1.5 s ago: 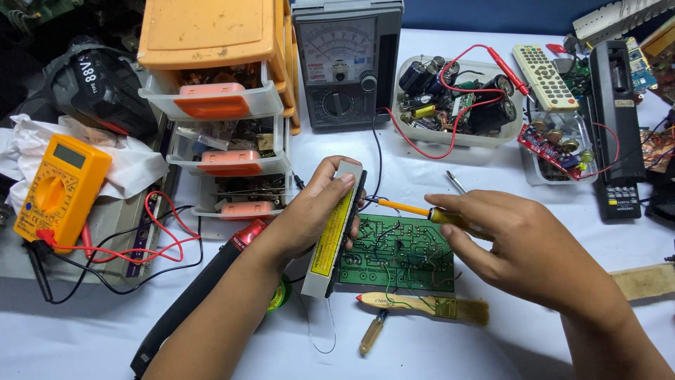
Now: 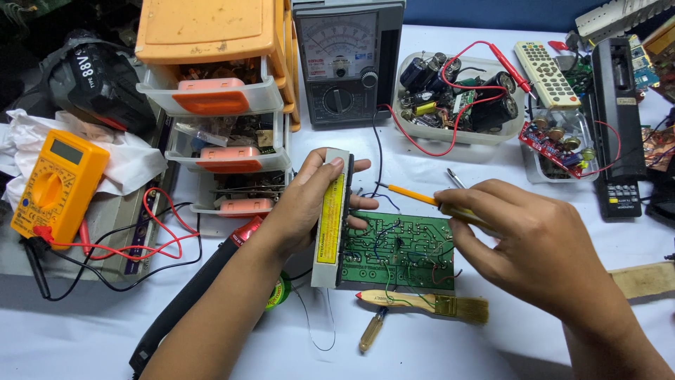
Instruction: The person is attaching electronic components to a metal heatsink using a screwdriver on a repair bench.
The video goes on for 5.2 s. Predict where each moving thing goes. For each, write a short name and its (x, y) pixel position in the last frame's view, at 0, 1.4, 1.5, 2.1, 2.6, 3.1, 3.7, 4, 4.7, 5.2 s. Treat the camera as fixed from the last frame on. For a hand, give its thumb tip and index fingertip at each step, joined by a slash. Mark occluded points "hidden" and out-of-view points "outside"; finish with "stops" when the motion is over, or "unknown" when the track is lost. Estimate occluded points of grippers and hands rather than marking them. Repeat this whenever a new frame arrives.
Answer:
yellow screwdriver with orange shaft: (441, 205) (416, 231) (414, 229) (419, 217) (417, 207) (418, 209) (415, 207) (417, 210) (464, 184) (369, 168)
left hand: (342, 162)/(347, 164) (358, 179)/(360, 168) (356, 177)/(358, 166) (356, 169)/(356, 168) (352, 162)/(352, 162) (353, 165)/(353, 166) (350, 163)/(350, 164) (352, 164)/(352, 166) (357, 184)/(350, 165) (346, 172)/(347, 157)
right hand: (457, 220)/(439, 201) (420, 236)/(408, 248) (421, 237)/(411, 249) (429, 232)/(414, 180) (438, 212)/(418, 186) (439, 228)/(433, 187) (440, 227)/(428, 186) (437, 227)/(421, 190) (460, 209)/(467, 185) (352, 196)/(365, 175)

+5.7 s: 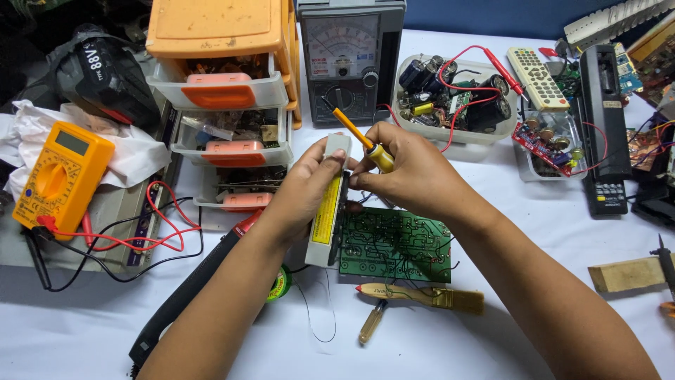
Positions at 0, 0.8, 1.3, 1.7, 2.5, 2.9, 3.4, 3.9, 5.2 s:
gray metal heatsink with yellow label: (329, 202) (331, 177) (329, 174) (333, 177) stops
yellow screwdriver with orange shaft: (374, 151) (393, 156) (432, 188) (419, 200) (417, 206) (413, 204) (418, 199) (413, 191) (418, 194)
black electronic module: (346, 188) (388, 196) stops
left hand: (342, 153)/(350, 138) (333, 149)/(348, 145) (330, 144)/(347, 145) (335, 149)/(354, 141) (340, 154)/(357, 141) (346, 156)/(356, 133) (345, 156)/(358, 140) (339, 150)/(351, 133) (346, 155)/(353, 135)
right hand: (355, 185)/(361, 162) (385, 183)/(385, 162) (459, 213)/(433, 188) (434, 218)/(415, 195) (426, 218)/(406, 207) (420, 219)/(400, 202) (426, 203)/(431, 205) (421, 197)/(415, 182) (437, 203)/(422, 179)

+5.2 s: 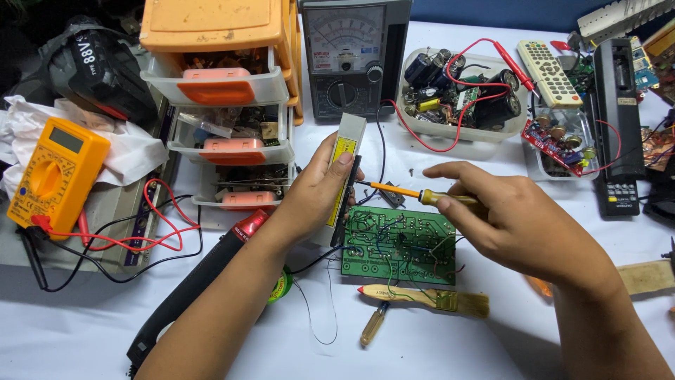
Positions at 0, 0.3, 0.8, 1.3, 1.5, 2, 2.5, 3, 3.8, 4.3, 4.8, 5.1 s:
gray metal heatsink with yellow label: (339, 180) (339, 180) (340, 180) (336, 177) (337, 177) (335, 174) (342, 165) (336, 163) (340, 168) (339, 165) stops
yellow screwdriver with orange shaft: (423, 196) (422, 197) (425, 193) (445, 170) (387, 168) (391, 161) (444, 164) (412, 220) (418, 217) (411, 213) (407, 211) (413, 213)
black electronic module: (353, 175) (354, 175) (355, 175) (350, 170) (350, 169) (349, 168) (354, 161) (345, 159) (354, 164) stops
left hand: (348, 155)/(356, 134) (348, 156)/(354, 132) (349, 157)/(353, 130) (343, 151)/(350, 129) (338, 155)/(342, 126) (334, 157)/(336, 129) (337, 150)/(340, 119) (322, 142)/(333, 117) (340, 155)/(352, 130) (343, 159)/(340, 123) (346, 163)/(340, 122) (341, 157)/(341, 123)
right hand: (442, 206)/(426, 181) (436, 214)/(425, 179) (439, 208)/(429, 186) (411, 182)/(420, 186) (367, 178)/(379, 193) (374, 189)/(373, 184) (445, 188)/(432, 163) (425, 243)/(404, 220) (429, 234)/(409, 212) (419, 226)/(400, 208) (416, 228)/(400, 206) (413, 225)/(408, 198)

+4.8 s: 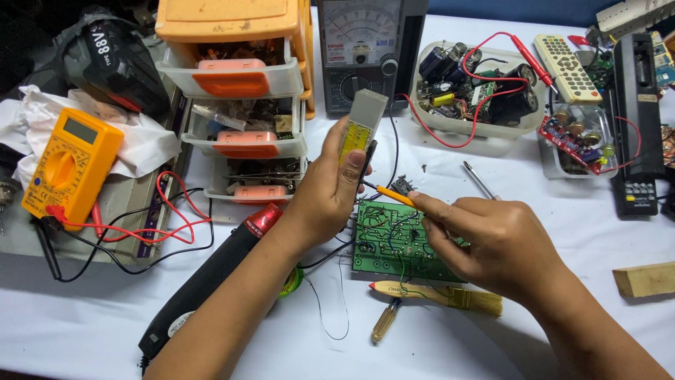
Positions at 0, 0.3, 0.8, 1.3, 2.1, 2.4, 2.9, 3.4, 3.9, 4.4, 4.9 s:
gray metal heatsink with yellow label: (354, 158) (351, 157) (356, 159) (355, 163) (353, 164) (354, 164) (357, 166) (360, 166) (365, 165) (361, 165) (367, 172)
yellow screwdriver with orange shaft: (422, 207) (427, 209) (436, 201) (435, 198) (433, 192) (433, 191) (437, 188) (440, 189) (446, 185) (454, 188) (440, 192)
black electronic module: (368, 158) (365, 156) (371, 160) (370, 158) (368, 159) (367, 158) (372, 159) (375, 160) (379, 159) (376, 160) (384, 171)
left hand: (362, 156)/(354, 115) (357, 151)/(356, 117) (358, 153)/(365, 123) (357, 155)/(356, 123) (354, 157)/(355, 125) (354, 157)/(356, 124) (359, 157)/(356, 123) (363, 157)/(358, 122) (367, 159)/(363, 123) (362, 161)/(359, 122) (387, 191)/(380, 146)
right hand: (431, 224)/(415, 202) (427, 221)/(423, 194) (430, 211)/(432, 185) (441, 211)/(438, 192) (444, 213)/(433, 184) (442, 209)/(434, 188) (445, 203)/(438, 189) (445, 203)/(434, 179) (453, 196)/(435, 176) (458, 195)/(442, 187) (439, 198)/(438, 198)

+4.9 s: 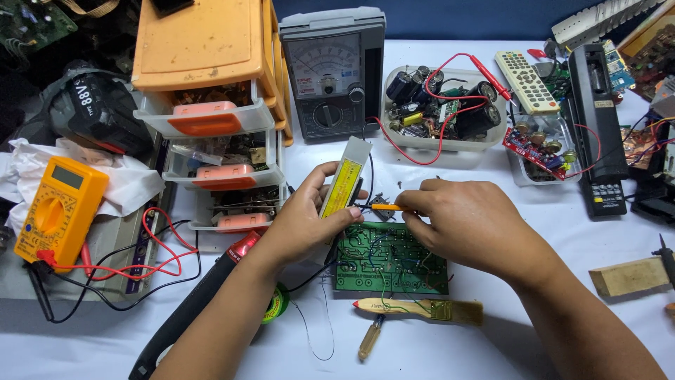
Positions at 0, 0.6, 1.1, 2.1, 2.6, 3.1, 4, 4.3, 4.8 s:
gray metal heatsink with yellow label: (341, 195) (333, 191) (318, 183) (321, 187) (316, 187) (316, 181) (321, 182) stops
yellow screwdriver with orange shaft: (411, 209) (431, 209) (393, 219) (394, 229) (389, 222) (393, 207) (398, 209) stops
black electronic module: (356, 193) (347, 185) (331, 176) (335, 181) (330, 181) (329, 171) (335, 173) stops
left hand: (359, 213)/(352, 169) (351, 197)/(340, 161) (323, 171)/(327, 151) (332, 181)/(334, 153) (330, 181)/(329, 155) (323, 166)/(324, 153) (324, 166)/(327, 146) (336, 192)/(326, 146) (338, 192)/(327, 146)
right hand: (410, 215)/(411, 215) (437, 222)/(414, 205) (399, 237)/(375, 214) (397, 246)/(368, 221) (395, 220)/(372, 216) (393, 200)/(380, 201) (409, 220)/(389, 202) (418, 218)/(397, 206) (411, 221)/(396, 197)

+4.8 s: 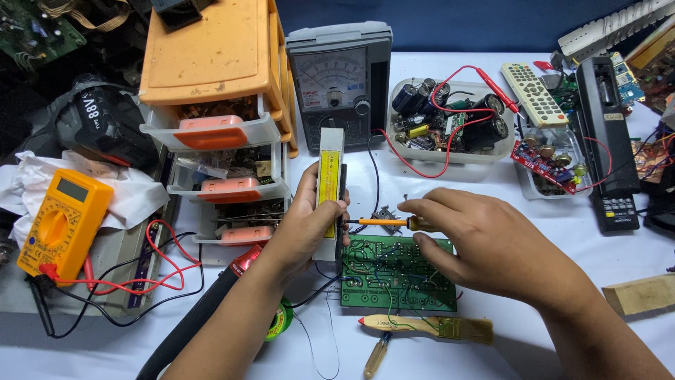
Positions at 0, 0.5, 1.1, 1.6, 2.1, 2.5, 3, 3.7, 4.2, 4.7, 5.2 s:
gray metal heatsink with yellow label: (329, 194) (328, 195) (330, 195) (327, 195) (342, 205) (339, 202) (327, 193) (321, 186) (327, 187) (328, 184) (321, 177)
yellow screwdriver with orange shaft: (409, 223) (409, 221) (409, 222) (438, 215) (412, 218) (435, 209) (434, 213) (416, 182) (387, 168) (406, 157) (428, 172)
black electronic module: (343, 185) (342, 184) (343, 185) (340, 184) (357, 195) (354, 193) (341, 181) (331, 171) (340, 172) (379, 216) (379, 216)
left hand: (344, 205)/(333, 158) (343, 204)/(332, 158) (345, 205)/(335, 160) (342, 203)/(330, 159) (356, 219)/(352, 171) (352, 213)/(343, 170) (330, 188)/(335, 160) (315, 185)/(325, 157) (327, 184)/(322, 147) (322, 183)/(324, 149) (306, 173)/(319, 148)
right hand: (419, 236)/(403, 211) (417, 231)/(409, 222) (410, 232)/(398, 217) (435, 213)/(423, 205) (418, 219)/(407, 216) (445, 216)/(432, 213) (386, 225)/(383, 208) (372, 197)/(374, 182) (337, 176)/(344, 161) (355, 176)/(358, 158) (416, 185)/(399, 171)

